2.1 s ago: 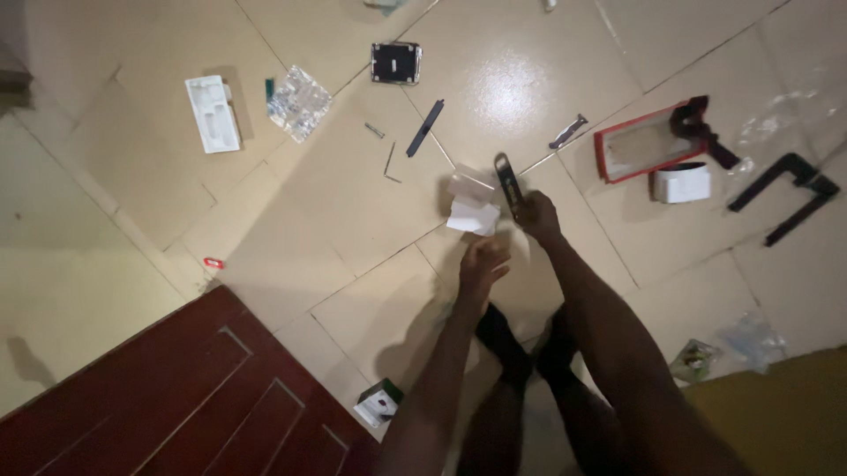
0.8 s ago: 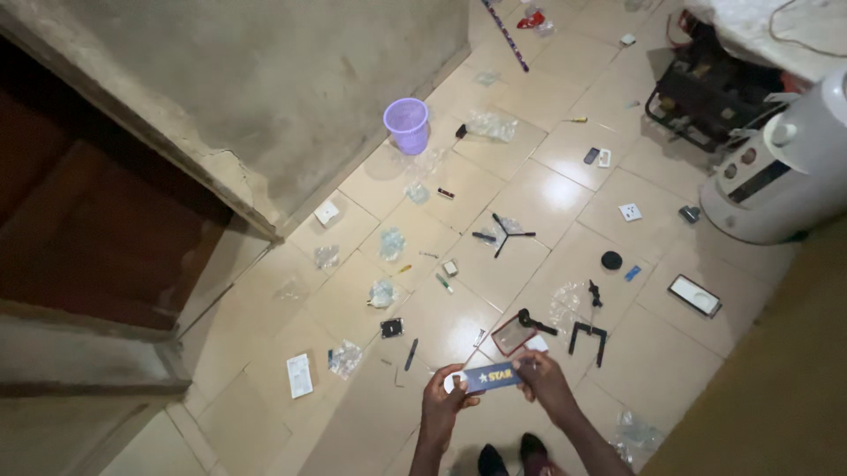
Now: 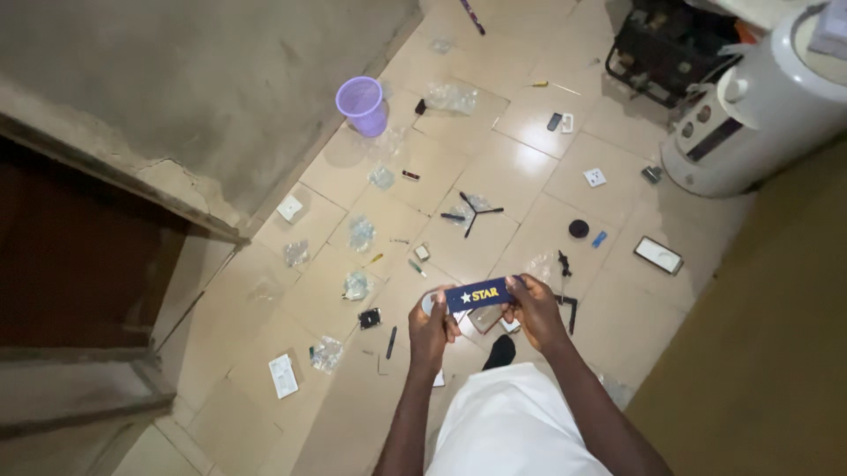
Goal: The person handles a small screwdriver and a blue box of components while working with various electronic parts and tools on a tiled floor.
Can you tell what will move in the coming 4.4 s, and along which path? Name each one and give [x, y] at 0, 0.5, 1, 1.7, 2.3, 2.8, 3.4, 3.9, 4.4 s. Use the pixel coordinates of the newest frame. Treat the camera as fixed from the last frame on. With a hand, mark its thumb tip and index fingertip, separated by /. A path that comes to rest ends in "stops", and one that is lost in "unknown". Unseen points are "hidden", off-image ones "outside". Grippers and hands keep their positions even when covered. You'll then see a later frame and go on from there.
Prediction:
blue STAR bottle opener: [471, 296] [477, 221] [481, 139] [475, 43] outside outside outside outside outside
left hand: [441, 293]/[454, 292] [492, 223]/[491, 207] [491, 134]/[496, 134] [469, 39]/[470, 38] outside outside outside outside outside
right hand: [509, 277]/[503, 286] [515, 209]/[510, 217] [512, 134]/[507, 146] [510, 39]/[506, 50] outside outside outside outside outside

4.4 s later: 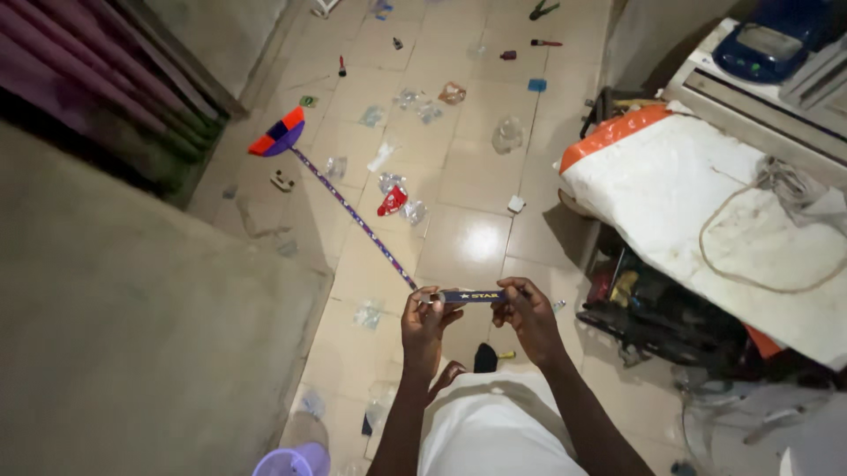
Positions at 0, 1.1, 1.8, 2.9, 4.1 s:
blue STAR bottle opener: [467, 297] [442, 121] [431, 42] outside outside
left hand: [438, 301]/[437, 289] [416, 119]/[423, 116] [422, 41]/[421, 31] outside outside
right hand: [514, 288]/[501, 287] [473, 109]/[466, 125] [459, 34]/[453, 47] outside outside

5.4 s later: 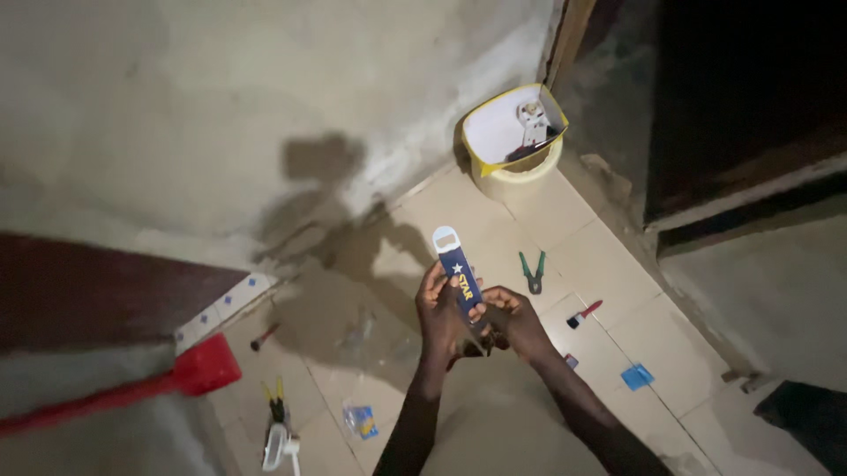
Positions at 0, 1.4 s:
blue STAR bottle opener: [459, 275] [499, 85]
left hand: [455, 277]/[448, 258] [475, 89]/[478, 97]
right hand: [480, 308]/[477, 307] [488, 100]/[485, 99]

